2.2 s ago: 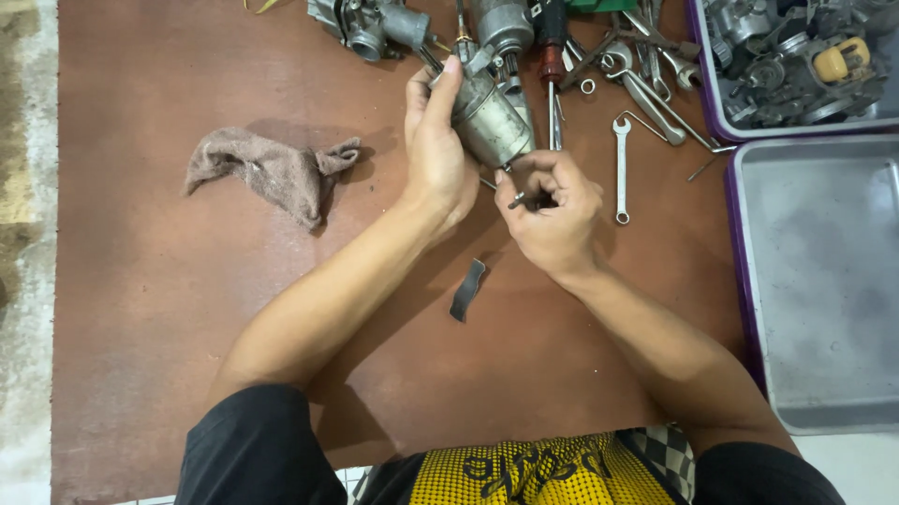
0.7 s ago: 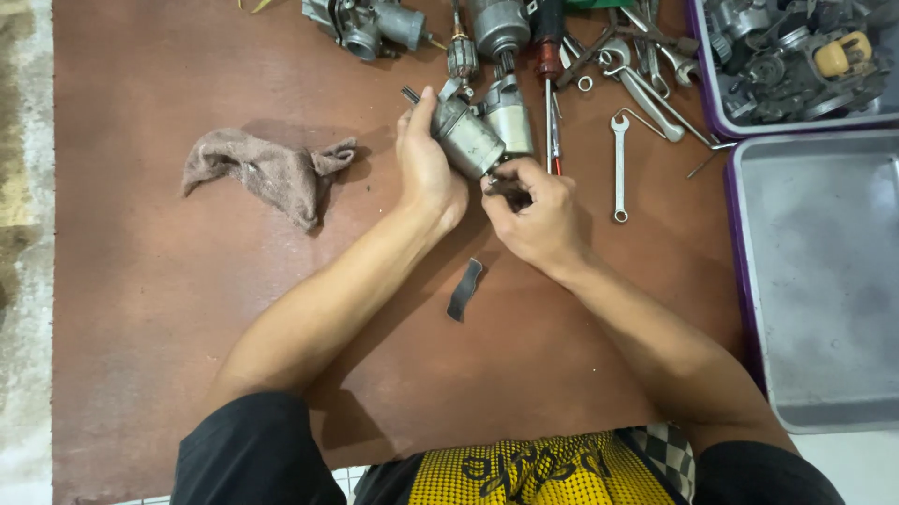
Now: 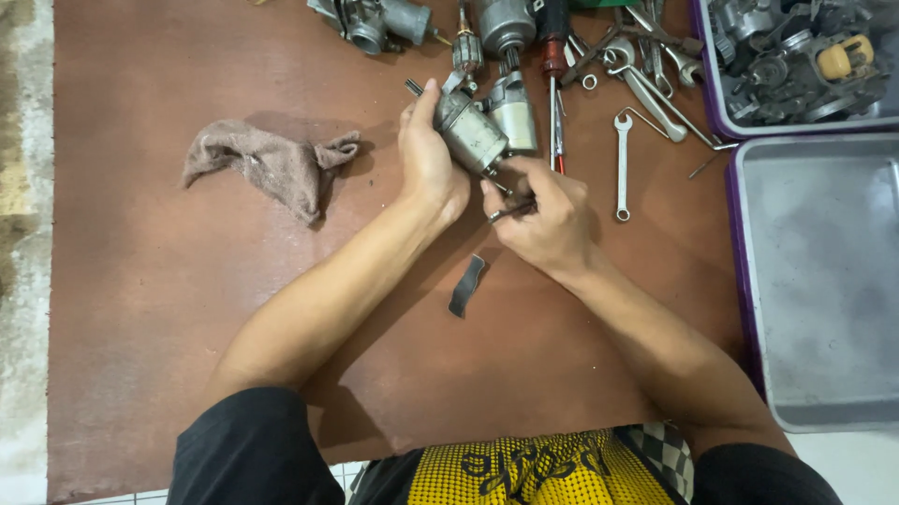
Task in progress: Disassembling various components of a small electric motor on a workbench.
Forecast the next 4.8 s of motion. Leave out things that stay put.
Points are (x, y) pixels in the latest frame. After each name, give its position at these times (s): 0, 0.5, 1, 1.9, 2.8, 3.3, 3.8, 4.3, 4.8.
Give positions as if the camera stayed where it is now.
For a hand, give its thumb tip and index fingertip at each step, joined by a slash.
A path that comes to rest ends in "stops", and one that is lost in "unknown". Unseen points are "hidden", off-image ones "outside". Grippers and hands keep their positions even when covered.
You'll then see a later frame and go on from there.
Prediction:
cylindrical metal motor body: (476, 139) (477, 140) (478, 141) (478, 140) (460, 113) (499, 139) (507, 143) (508, 142) (523, 151)
motor end cap with mounting ears: (449, 105) (450, 105) (451, 106) (453, 105) (425, 78) (471, 101) (483, 102) (484, 101) (501, 104)
long motor bolt: (499, 184) (501, 186) (497, 183) (498, 177) (491, 201) stops
small dark wrench: (511, 209) (503, 204) (508, 212) (508, 214) (535, 202) (532, 204) (540, 212) (556, 207) (550, 200)
left hand: (427, 88)/(440, 98) (425, 89)/(440, 96) (429, 92)/(442, 100) (428, 91)/(444, 95) (408, 59)/(442, 55) (455, 84)/(486, 91) (463, 84)/(485, 90) (464, 78)/(481, 89) (493, 83)/(492, 79)
right hand: (493, 187)/(506, 161) (494, 184)/(507, 170) (496, 188)/(507, 173) (502, 184)/(506, 171) (507, 188)/(525, 157) (492, 180)/(532, 121) (508, 180)/(540, 129) (518, 192)/(567, 110) (506, 185)/(558, 138)

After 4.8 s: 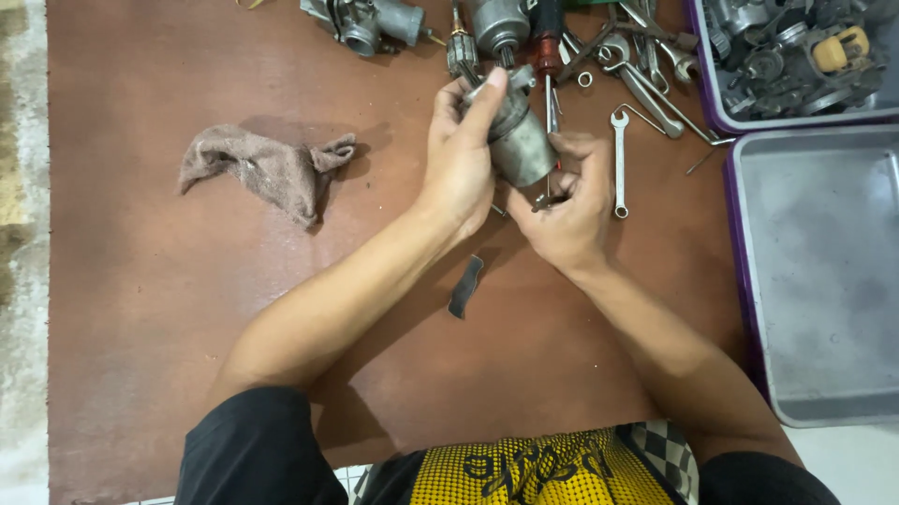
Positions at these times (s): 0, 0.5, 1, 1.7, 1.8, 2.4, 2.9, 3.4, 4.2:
cylindrical metal motor body: (523, 151) (534, 170) (532, 173) (525, 171) (524, 171) (518, 169) (519, 167) (523, 173) (524, 173)
motor end cap with mounting ears: (500, 104) (548, 145) (546, 149) (541, 159) (538, 156) (496, 104) (495, 101) (504, 108) (505, 109)
small dark wrench: (549, 201) hidden hidden hidden hidden (557, 198) (558, 189) (560, 180) (557, 176)
left hand: (493, 83)/(491, 79) (581, 176)/(541, 115) (588, 180)/(532, 117) (593, 188)/(520, 129) (590, 180)/(517, 127) (526, 100)/(483, 85) (525, 94)/(482, 87) (538, 109)/(486, 94) (536, 106)/(489, 95)
right hand: (505, 185)/(557, 138) (525, 190)/(563, 128) (518, 176)/(548, 134) (520, 197)/(553, 149) (513, 210)/(533, 151) (525, 197)/(543, 135) (521, 194)/(525, 152) (525, 204)/(521, 157) (517, 203)/(527, 144)

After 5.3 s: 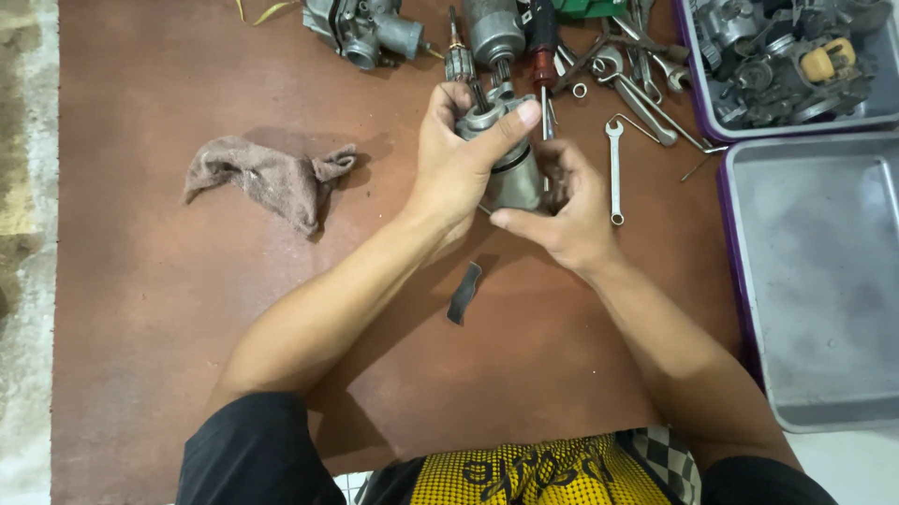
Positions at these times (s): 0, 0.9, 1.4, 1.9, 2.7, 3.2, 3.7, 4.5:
right hand: (499, 222)/(527, 156) (502, 214)/(528, 144) (491, 213)/(534, 140) (511, 205)/(529, 130) (533, 194)/(525, 178) (522, 209)/(516, 160) (490, 225)/(524, 150) (497, 207)/(544, 166)

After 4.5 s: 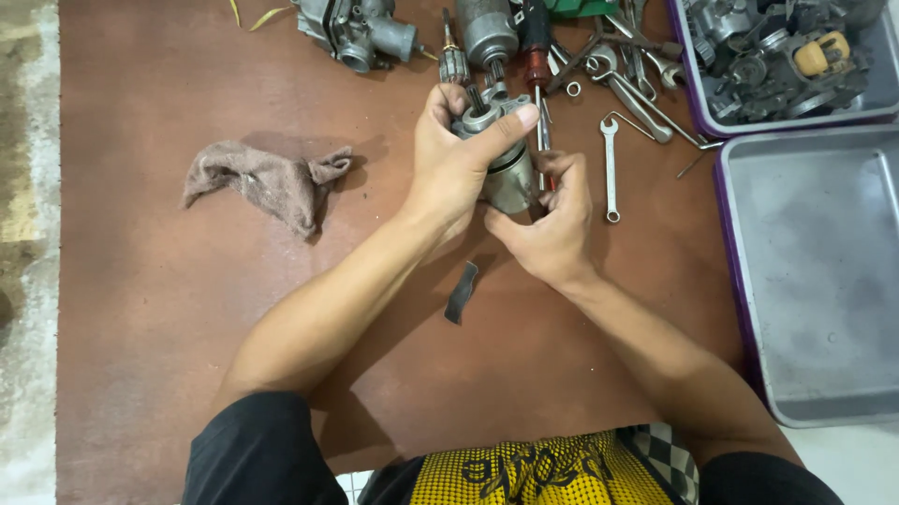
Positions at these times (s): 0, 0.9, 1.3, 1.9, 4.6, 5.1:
cylindrical metal motor body: (511, 182) (448, 147) (442, 141) (429, 146) (420, 157) (352, 165)
motor end cap with mounting ears: (487, 121) (417, 74) (407, 71) (405, 83) (402, 108) (300, 106)
small clear and red tester screwdriver: hidden (545, 155) (544, 136) (538, 151) (555, 121) (555, 121)
left hand: (520, 120)/(464, 114) (453, 74)/(392, 67) (444, 68)/(386, 63) (438, 82)/(381, 73) (433, 110)/(376, 99) (345, 104)/(267, 92)
right hand: (493, 209)/(539, 168) (574, 169)/(584, 166) (551, 176)/(526, 168) (549, 176)/(532, 168) unknown

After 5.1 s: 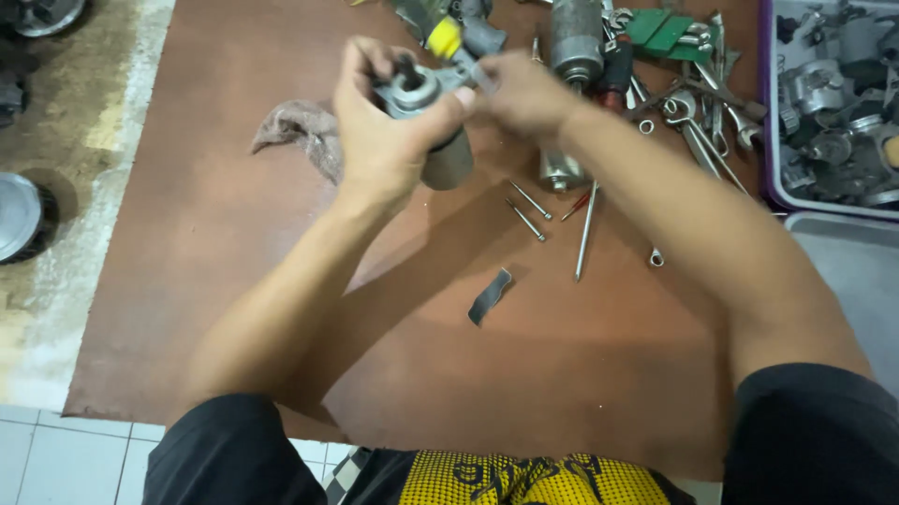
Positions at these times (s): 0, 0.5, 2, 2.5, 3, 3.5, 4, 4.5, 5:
cylindrical metal motor body: (447, 159) (404, 148) (555, 214) (554, 216) (546, 214) (552, 212) (557, 212) (562, 211) (563, 205)
motor end cap with mounting ears: (416, 95) (352, 74) (567, 201) (567, 207) (566, 209) (570, 205) (572, 203) (573, 203) (588, 182)
brownish cloth rag: (305, 133) (383, 176) (602, 258) stops
yellow and black screwdriver: (445, 38) (422, 83) (658, 244) (683, 226) (655, 183) (708, 154) (722, 118) (701, 120) (718, 78)
left hand: (456, 101)/(391, 77) (392, 75)/(319, 64) (586, 222)/(551, 180) (580, 231)/(559, 181) (574, 237)/(559, 182) (579, 235)/(572, 174) (583, 232)/(582, 174) (588, 220)/(580, 181) (596, 207)/(589, 164)
right hand: (465, 109)/(464, 101) (453, 147)/(455, 145) (722, 308)/(688, 301) (772, 284)/(741, 226) (666, 170)/(666, 159) (682, 154)/(688, 131) (683, 119)/(693, 95) (662, 119)/(676, 88) (800, 92)/(821, 54)

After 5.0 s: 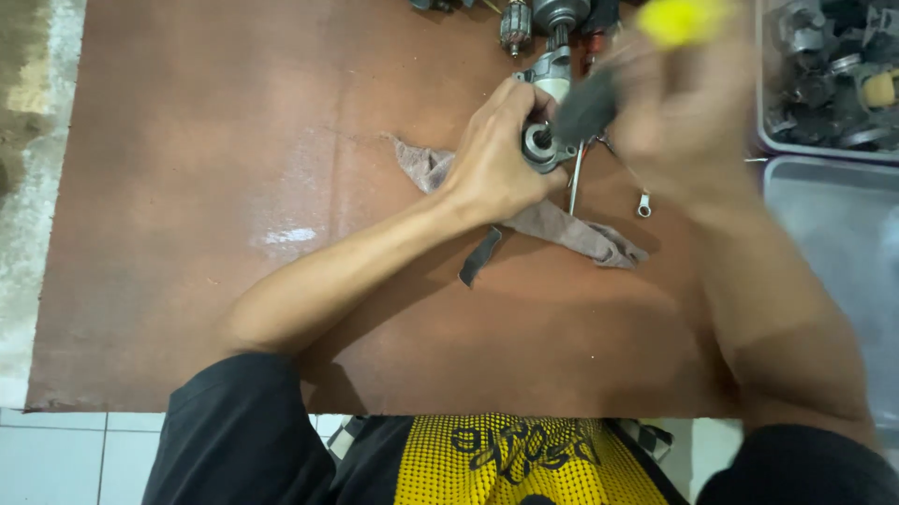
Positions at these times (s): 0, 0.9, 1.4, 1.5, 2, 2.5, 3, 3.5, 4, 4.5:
motor end cap with mounting ears: (544, 143) (465, 39) (462, 81) (464, 83) (459, 95) (480, 101) (567, 61) outside outside outside
yellow and black screwdriver: (674, 22) (650, 105) (634, 127) (634, 125) (643, 130) stops
left hand: (553, 170)/(544, 124) (486, 41)/(458, 16) (443, 42)/(445, 38) (443, 45)/(450, 35) (457, 53)/(474, 45) (473, 49)/(494, 32) outside outside outside outside
right hand: (755, 41)/outside (631, 104)/(653, 99) (619, 129)/(644, 130) (619, 130)/(651, 126) (586, 136)/(617, 94) (496, 150)/(534, 57) (524, 104)/outside (705, 4)/outside (662, 25)/outside (673, 48)/outside

